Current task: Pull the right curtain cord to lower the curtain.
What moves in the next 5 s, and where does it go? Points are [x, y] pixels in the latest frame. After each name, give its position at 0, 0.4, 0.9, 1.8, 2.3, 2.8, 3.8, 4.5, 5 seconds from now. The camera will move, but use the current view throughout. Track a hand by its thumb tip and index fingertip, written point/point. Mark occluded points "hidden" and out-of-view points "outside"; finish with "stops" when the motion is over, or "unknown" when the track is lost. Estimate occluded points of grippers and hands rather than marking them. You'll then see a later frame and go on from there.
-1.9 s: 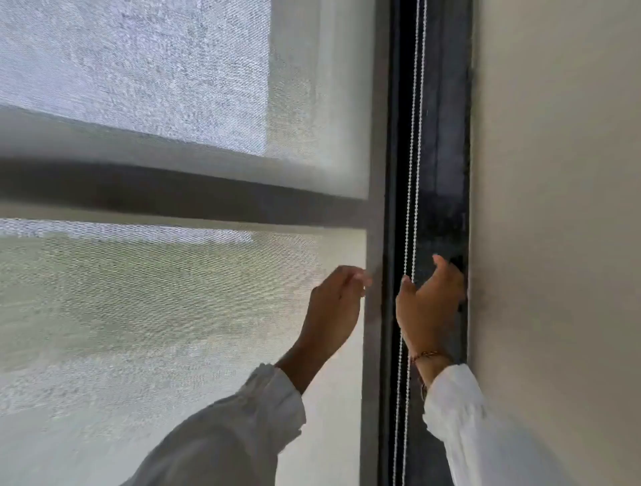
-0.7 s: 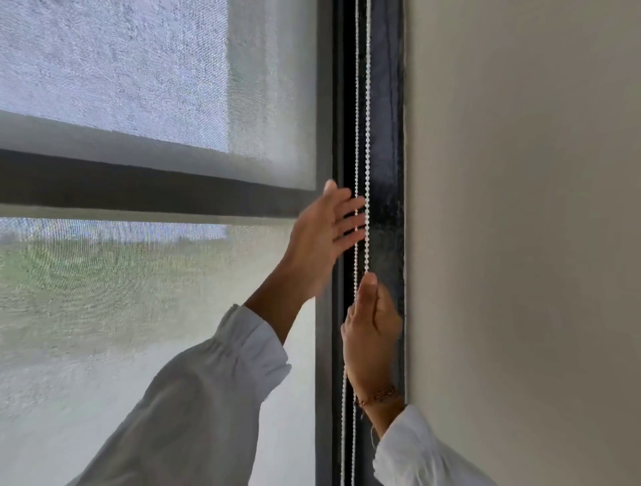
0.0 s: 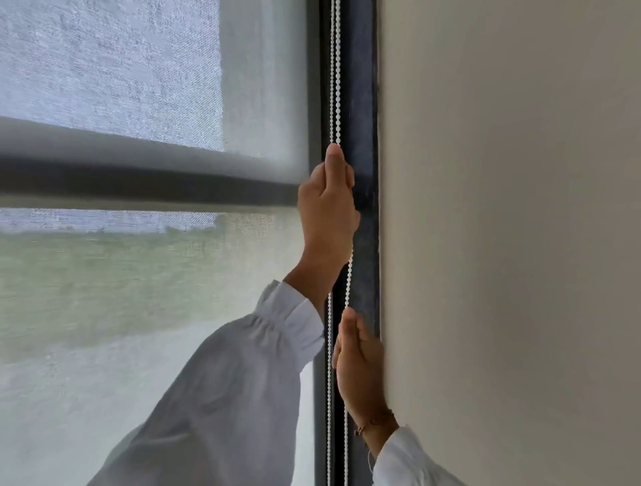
white beaded cord: [349, 256] [411, 329] [474, 231] [441, 284] [466, 228] [404, 270] [478, 283] [431, 293] [476, 246]
grey roller blind: [160, 240] [70, 287] [14, 287] [109, 270] [102, 253] [98, 256] [109, 220] [70, 200] [71, 173]
left hand: [333, 148]/[350, 187] [412, 382]/[432, 458] [343, 296]/[380, 305] [431, 295]/[448, 353] [349, 255]/[372, 249] [387, 63]/[421, 107] [374, 169]/[420, 198] [422, 324]/[440, 349] [381, 318]/[402, 319]
right hand: [348, 306]/[340, 344] [430, 172]/[380, 194] [465, 144]/[460, 226] [472, 105]/[420, 139] [467, 138]/[451, 189] [376, 283]/[386, 346] [453, 284]/[438, 359] [452, 163]/[407, 179] [474, 174]/[445, 222]

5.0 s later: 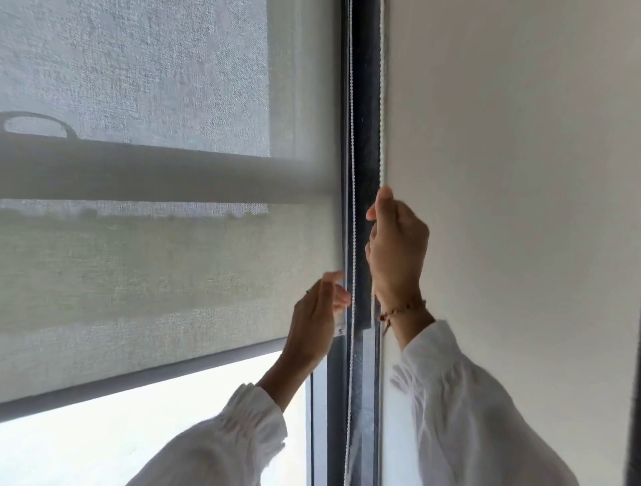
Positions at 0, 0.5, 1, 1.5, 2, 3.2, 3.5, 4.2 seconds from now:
white beaded cord: [380, 230] [360, 228] [375, 250] [375, 221] [369, 240] [378, 230] [380, 230] [353, 164]
grey roller blind: [170, 188] [161, 157] [146, 132] [149, 115] [143, 100] [146, 65] [147, 56] [99, 86]
left hand: [331, 272]/[352, 276] [350, 158]/[372, 188] [378, 282]/[382, 317] [321, 212]/[354, 219] [354, 153]/[369, 192] [362, 292]/[369, 330] [364, 294]/[369, 330] [296, 290]/[293, 271]
right hand: [383, 187]/[363, 216] [362, 271]/[348, 306] [389, 110]/[365, 132] [381, 188]/[369, 229] [377, 256]/[362, 298] [400, 130]/[378, 175] [401, 137]/[388, 178] [316, 187]/[340, 166]

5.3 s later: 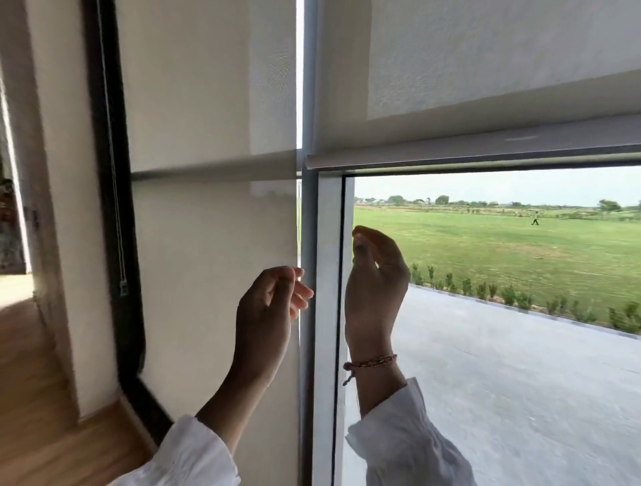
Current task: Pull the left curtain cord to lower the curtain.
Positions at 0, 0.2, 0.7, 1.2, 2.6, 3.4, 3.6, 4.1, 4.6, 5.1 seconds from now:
white beaded cord: [112, 160] [112, 160] [112, 160] [112, 160] [110, 196] [54, 200] [44, 196] [30, 190] [16, 194] [8, 193]
grey roller blind: [215, 220] [215, 220] [215, 220] [215, 220] [215, 220] [215, 220] [215, 220] [18, 188] outside outside
left hand: [286, 270]/[305, 275] [228, 236]/[241, 239] [153, 219]/[161, 220] [126, 227]/[128, 224] [109, 199]/[116, 202] [40, 202]/[43, 210] [33, 202]/[39, 210] [24, 203]/[30, 211] [11, 203]/[21, 212] outside/[21, 190]
right hand: [361, 237]/[353, 225] [276, 209]/[271, 199] [191, 210]/[188, 206] [148, 224]/[146, 221] [113, 197]/[115, 204] [68, 191]/[70, 197] [51, 176]/[54, 182] [35, 177]/[32, 182] [17, 170]/[14, 175] [10, 181]/[4, 191]

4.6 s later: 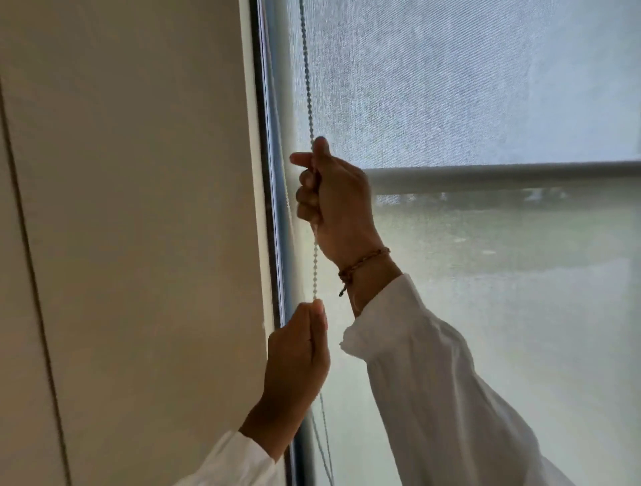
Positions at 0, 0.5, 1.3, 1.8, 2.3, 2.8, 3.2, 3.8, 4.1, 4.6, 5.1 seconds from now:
white beaded cord: [316, 256] [359, 246] [332, 226] [342, 243] [346, 241] [336, 229] [339, 246] [334, 255] [340, 237] [345, 254] [354, 248]
grey roller blind: [466, 240] [452, 259] [460, 231] [457, 239] [454, 217] [449, 218] [455, 231] [452, 218] [457, 214] [457, 210] [444, 202]
left hand: [322, 303]/[322, 334] [272, 247]/[290, 236] [317, 206]/[331, 231] [329, 289]/[342, 303] [315, 147]/[346, 164] [322, 220]/[340, 253] [328, 305]/[336, 331] [306, 145]/[331, 174] [306, 146]/[314, 189] [335, 290]/[344, 329] [282, 174]/[315, 187]
right hand: [316, 143]/[297, 164] [344, 191]/[335, 242] [351, 206]/[332, 212] [329, 122]/[324, 168] [330, 274]/[335, 318] [389, 193]/[327, 218] [317, 147]/[302, 181] [316, 305]/[317, 342] [388, 247]/[356, 255] [329, 139]/[305, 164] [336, 237]/[313, 264]

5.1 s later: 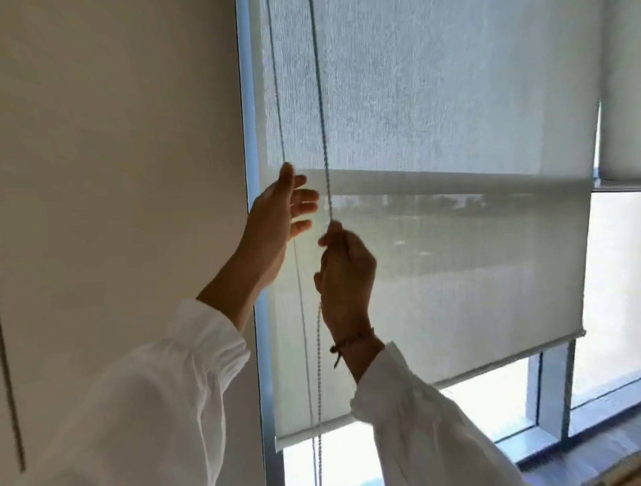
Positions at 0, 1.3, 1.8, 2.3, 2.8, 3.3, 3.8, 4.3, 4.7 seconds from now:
white beaded cord: [330, 240] [335, 222] [329, 247] [314, 234] [316, 243] [322, 236] [314, 234] [302, 205] [306, 214]
grey roller blind: [426, 195] [445, 167] [445, 153] [439, 149] [438, 147] [432, 138] [435, 122] [432, 99] [426, 85]
left hand: [286, 167]/[313, 180] [321, 281]/[359, 306] [303, 157]/[340, 178] [290, 154]/[304, 191] [321, 267]/[322, 309] [282, 261]/[320, 288] [292, 138]/[302, 171] [297, 183]/[304, 221] [310, 242]/[311, 285]
right hand: [332, 224]/[316, 248] [347, 107]/[340, 146] [320, 260]/[321, 285] [338, 262]/[301, 277] [317, 128]/[298, 147] [325, 224]/[313, 246] [317, 272]/[309, 305] [332, 160]/[311, 171] [303, 88]/[290, 119]

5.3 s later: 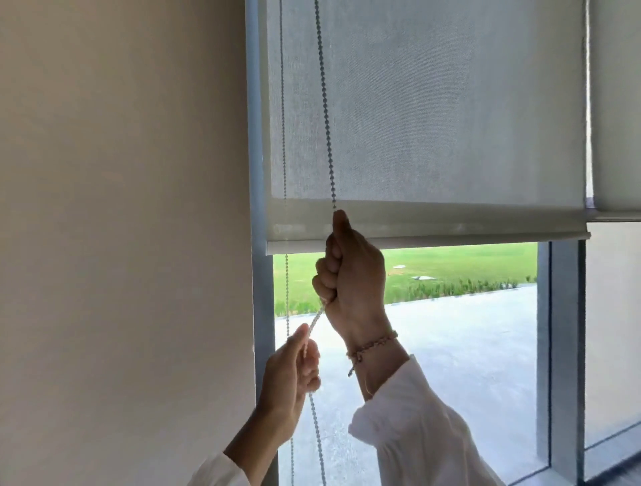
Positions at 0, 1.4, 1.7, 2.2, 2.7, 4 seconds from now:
white beaded cord: [334, 246] [318, 234] [313, 233] [313, 243] stops
grey roller blind: [426, 124] [438, 97] [443, 90] [443, 86] [451, 81] [443, 97]
left hand: [314, 324]/[317, 362] [310, 171]/[322, 204] [302, 171]/[315, 206] [307, 201]/[322, 237] [299, 197]/[320, 234] [308, 208]/[328, 237]
right hand: [335, 214]/[343, 255] [320, 290]/[337, 334] [317, 293]/[334, 336] [321, 316]/[340, 359] [321, 313]/[339, 359] [319, 307]/[320, 349]

